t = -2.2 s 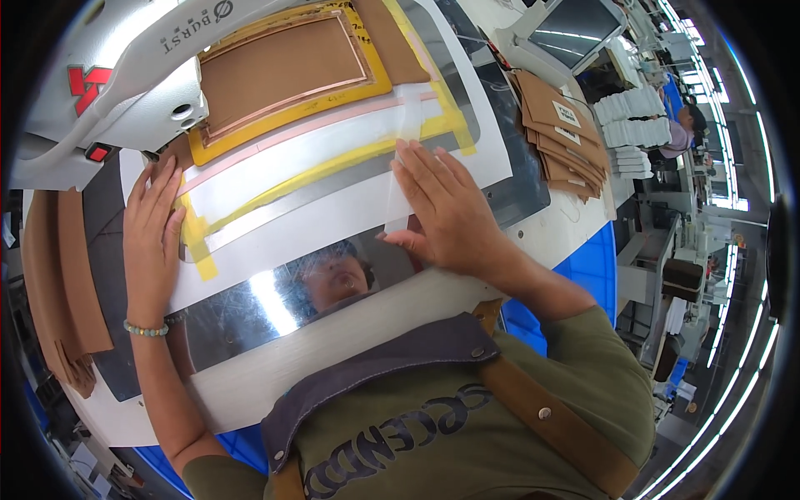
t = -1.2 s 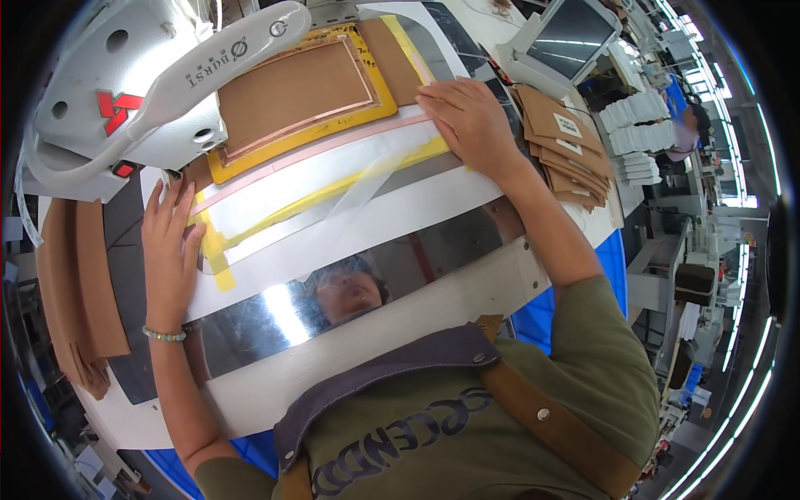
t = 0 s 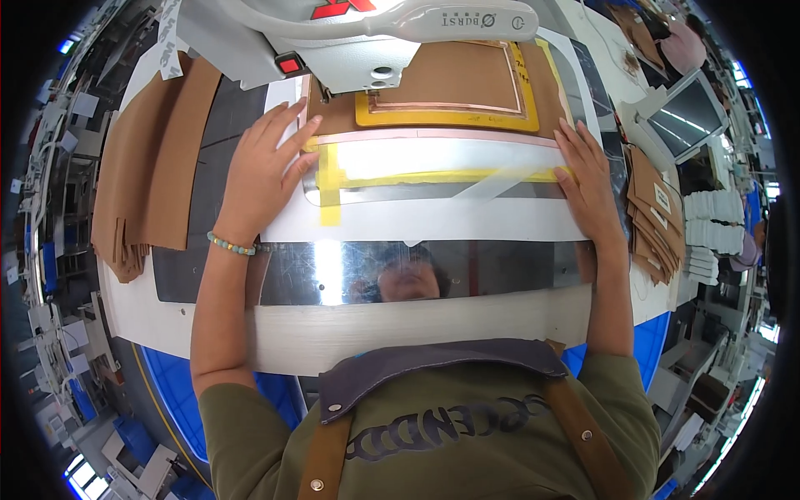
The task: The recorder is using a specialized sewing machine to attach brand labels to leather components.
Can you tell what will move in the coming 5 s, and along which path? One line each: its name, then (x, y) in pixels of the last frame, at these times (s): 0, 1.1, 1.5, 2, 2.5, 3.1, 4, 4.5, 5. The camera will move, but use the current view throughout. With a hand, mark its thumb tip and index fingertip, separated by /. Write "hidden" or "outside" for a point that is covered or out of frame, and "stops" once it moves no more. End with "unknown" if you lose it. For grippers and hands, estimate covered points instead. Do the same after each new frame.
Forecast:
small brown piece with brand label: (655, 191) (655, 191) (655, 191) (655, 191) (655, 191) (655, 191) (572, 91) (426, 84) (446, 78)
left hand: (307, 154)/(318, 119) (300, 162)/(315, 129) (303, 160)/(317, 128) (322, 169)/(325, 117) (329, 175)/(321, 117) (298, 164)/(312, 126) (295, 146)/(307, 116) (332, 105)/(339, 85) (349, 92)/(373, 73)
right hand: (556, 168)/(559, 133) (548, 172)/(550, 137) (545, 173)/(551, 138) (545, 185)/(564, 132) (542, 180)/(560, 129) (597, 157)/(620, 119) (567, 72)/(556, 61) (439, 70)/(427, 74) (404, 94)/(389, 84)

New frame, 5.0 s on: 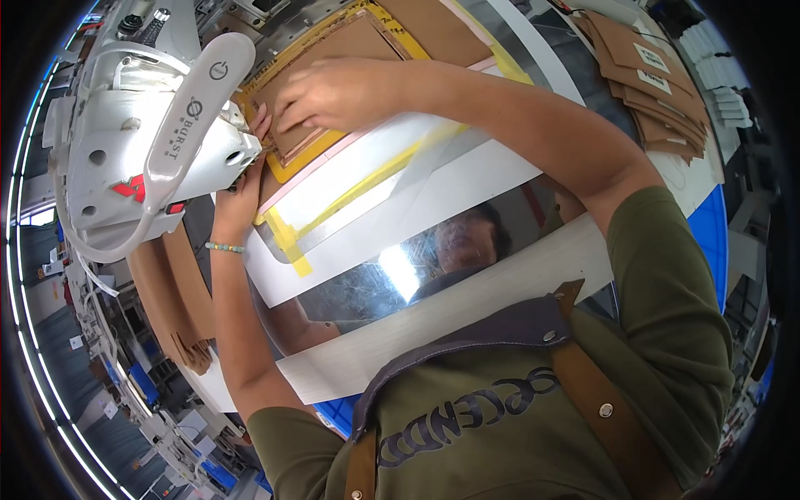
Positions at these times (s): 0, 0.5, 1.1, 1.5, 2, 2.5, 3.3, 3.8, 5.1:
small brown piece with brand label: (331, 77) (333, 67) (334, 68) (328, 65) (332, 66) (328, 61) (327, 64) (345, 124) (363, 138)
left hand: (265, 149)/(273, 118) (255, 138)/(264, 112) (260, 125)/(261, 105) (243, 134)/(245, 117) (258, 126)/(264, 107) (264, 127)/(268, 104) (255, 141)/(253, 123) (247, 157)/(241, 142) (330, 196)/(326, 158)
right hand: (303, 122)/(285, 123) (314, 135)/(290, 154) (317, 133)/(291, 152) (316, 129)/(288, 152) (317, 130)/(291, 152) (319, 124)/(293, 145) (308, 132)/(289, 145) (307, 123)/(291, 131) (448, 99)/(411, 84)

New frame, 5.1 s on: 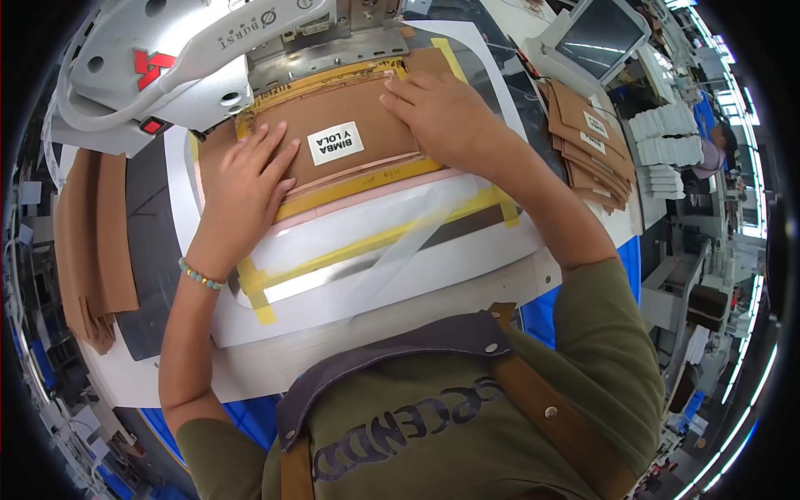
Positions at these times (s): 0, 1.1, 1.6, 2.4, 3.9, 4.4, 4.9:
left hand: (283, 180)/(293, 141) (338, 153)/(333, 130) (343, 147)/(342, 122) (378, 146)/(375, 101) (325, 163)/(313, 125) (324, 163)/(311, 123) (317, 165)/(303, 124)
right hand: (414, 120)/(388, 100) (400, 58)/(392, 60) (381, 79)/(392, 79) (385, 82)/(399, 82) (412, 99)/(393, 81) (409, 96)/(393, 79) (405, 105)/(389, 84)

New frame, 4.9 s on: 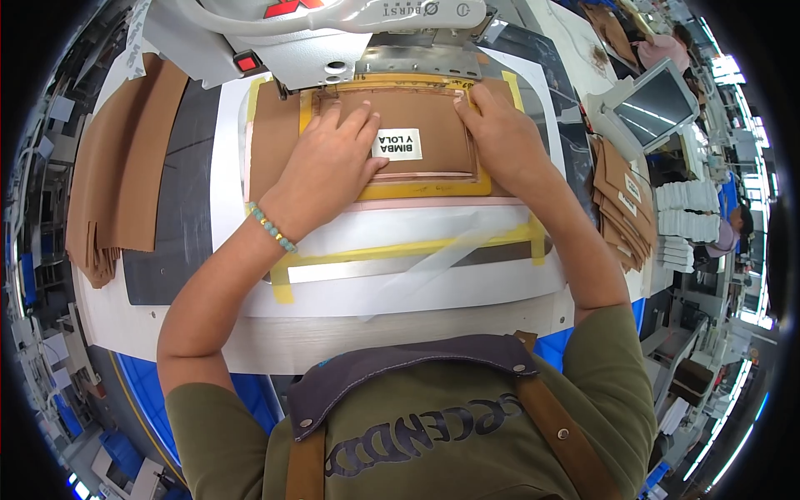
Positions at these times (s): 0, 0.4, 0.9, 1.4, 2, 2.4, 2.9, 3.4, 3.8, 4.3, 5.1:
translucent plastic strip: (440, 262) (440, 262) (440, 262) (440, 262) (440, 262) (440, 262) (440, 262) (440, 262) (440, 262) (440, 262) (304, 197)
small brown piece with brand label: (398, 132) (368, 134) (318, 142) (275, 151) (255, 161) (251, 162) (254, 154) (250, 139) (251, 113) (258, 92) (399, 74)
left hand: (379, 160)/(375, 117) (373, 161)/(368, 122) (363, 160)/(361, 121) (341, 145)/(345, 117) (273, 160)/(289, 133) (292, 199)/(312, 160) (305, 209)/(326, 164) (303, 190)/(326, 147) (304, 161)/(325, 121) (313, 133)/(321, 97) (189, 130)/(188, 107)
right hand: (473, 127)/(463, 103) (448, 128)/(439, 105) (407, 125)/(394, 101) (375, 121)/(360, 100) (413, 146)/(399, 134) (359, 146)/(327, 129) (382, 143)/(344, 123) (424, 112)/(405, 90) (423, 109)/(411, 92) (426, 112)/(410, 93) (335, 231)/(303, 219)

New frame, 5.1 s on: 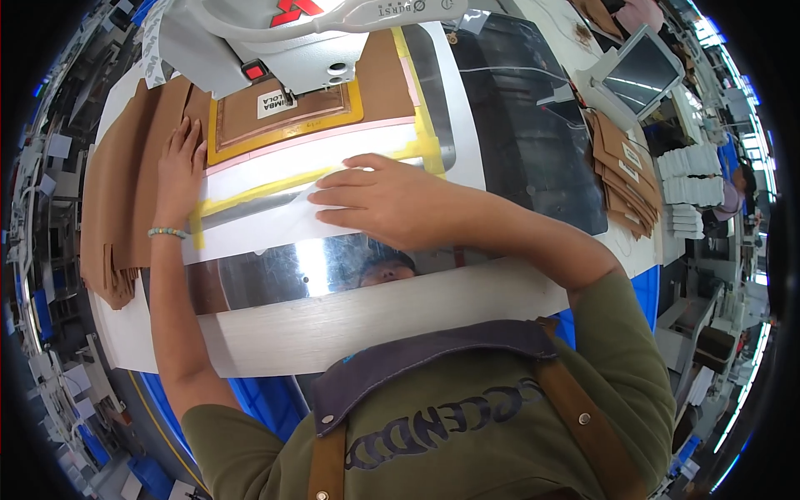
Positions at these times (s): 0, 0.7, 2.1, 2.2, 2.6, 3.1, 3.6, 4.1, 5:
translucent plastic strip: (322, 194) (431, 168) (425, 187) (419, 189) (404, 186) (399, 184) (403, 184) (394, 188) (444, 35)
small brown piece with brand label: (278, 102) (278, 102) (278, 102) (278, 102) (181, 147) (191, 389) (238, 410) (241, 416) hidden
large brown leather panel: (381, 81) (381, 81) (405, 78) (405, 80) (162, 190) (186, 368) (232, 402) (228, 405) hidden
left hand: (199, 144)/(196, 122) (280, 118)/(269, 101) (279, 99)/(275, 99) (275, 96)/(273, 97) (110, 208)/(110, 225) (196, 446)/(174, 439) (253, 446)/(246, 448) (253, 420)/(245, 427) (110, 303)/(108, 283)
right hand: (356, 223)/(325, 213) (403, 208)/(398, 193) (419, 195)/(409, 189) (422, 193)/(414, 188) (427, 182)/(410, 176) (427, 175)/(410, 164) (428, 176)/(411, 166) (425, 178)/(407, 169) (470, 39)/(463, 36)

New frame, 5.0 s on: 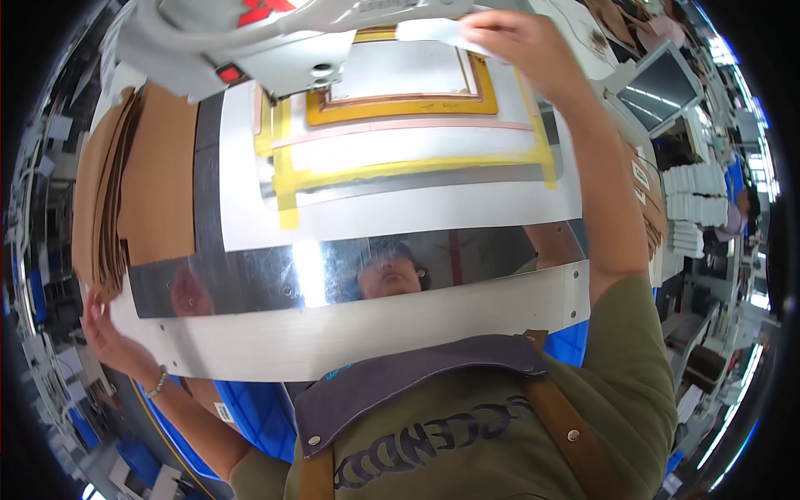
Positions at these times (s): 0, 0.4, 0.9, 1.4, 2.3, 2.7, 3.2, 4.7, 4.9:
translucent plastic strip: (444, 31) (400, 82) (376, 87) (436, 83) (448, 85) (449, 81) (368, 83) hidden hidden
large brown leather panel: (160, 175) (160, 175) (160, 175) (160, 175) (160, 175) (160, 175) (160, 175) (186, 214) (189, 215)
left hand: (94, 306)/(93, 286) (294, 189)/(293, 140) (335, 172)/(311, 123) (328, 168)/(308, 118) (329, 172)/(311, 115) (336, 170)/(311, 118) unknown
right hand: (473, 37)/(466, 33) (397, 77)/(390, 77) (370, 91)/(364, 88) (442, 70)/(440, 72) (462, 89)/(461, 91) (461, 69)/(454, 73) (384, 67)/(368, 76) (290, 182)/(285, 179) (290, 186)/(285, 188)

